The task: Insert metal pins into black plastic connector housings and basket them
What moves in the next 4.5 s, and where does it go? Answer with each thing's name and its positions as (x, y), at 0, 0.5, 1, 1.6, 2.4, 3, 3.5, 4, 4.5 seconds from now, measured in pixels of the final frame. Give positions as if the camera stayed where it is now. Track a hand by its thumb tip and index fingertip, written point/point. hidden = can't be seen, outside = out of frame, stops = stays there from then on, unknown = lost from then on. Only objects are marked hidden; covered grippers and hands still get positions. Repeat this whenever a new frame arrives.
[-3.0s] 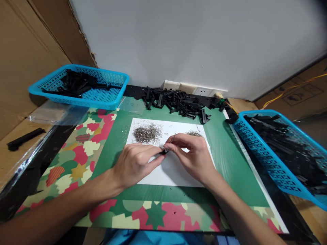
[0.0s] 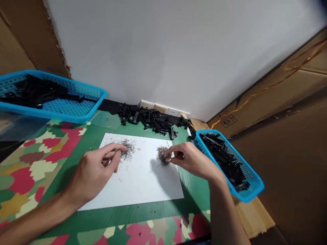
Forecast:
black plastic connector housing: hidden (169, 131) (161, 135) (130, 143) (122, 141) (132, 150) (133, 152) stops
left hand: (121, 154)/(125, 151) (122, 157)/(128, 159) (122, 158)/(129, 158) (124, 149)/(127, 144) (124, 150)/(128, 147) (128, 162)/(132, 163) (128, 166)/(133, 164) (128, 163)/(132, 164) (125, 161)/(135, 160)
right hand: (170, 158)/(166, 160) (168, 133)/(167, 131) (166, 137)/(170, 141) (144, 148)/(147, 152) (130, 176)/(124, 181) (130, 163)/(133, 162) (132, 161)/(135, 160) (134, 162)/(135, 162) (140, 164)/(137, 165)

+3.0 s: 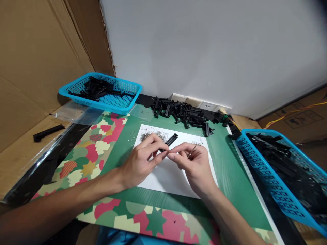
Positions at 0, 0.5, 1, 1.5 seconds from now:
right hand: (168, 154)/(170, 153) (170, 153)/(172, 152) (172, 154)/(172, 153) (178, 156)/(176, 157)

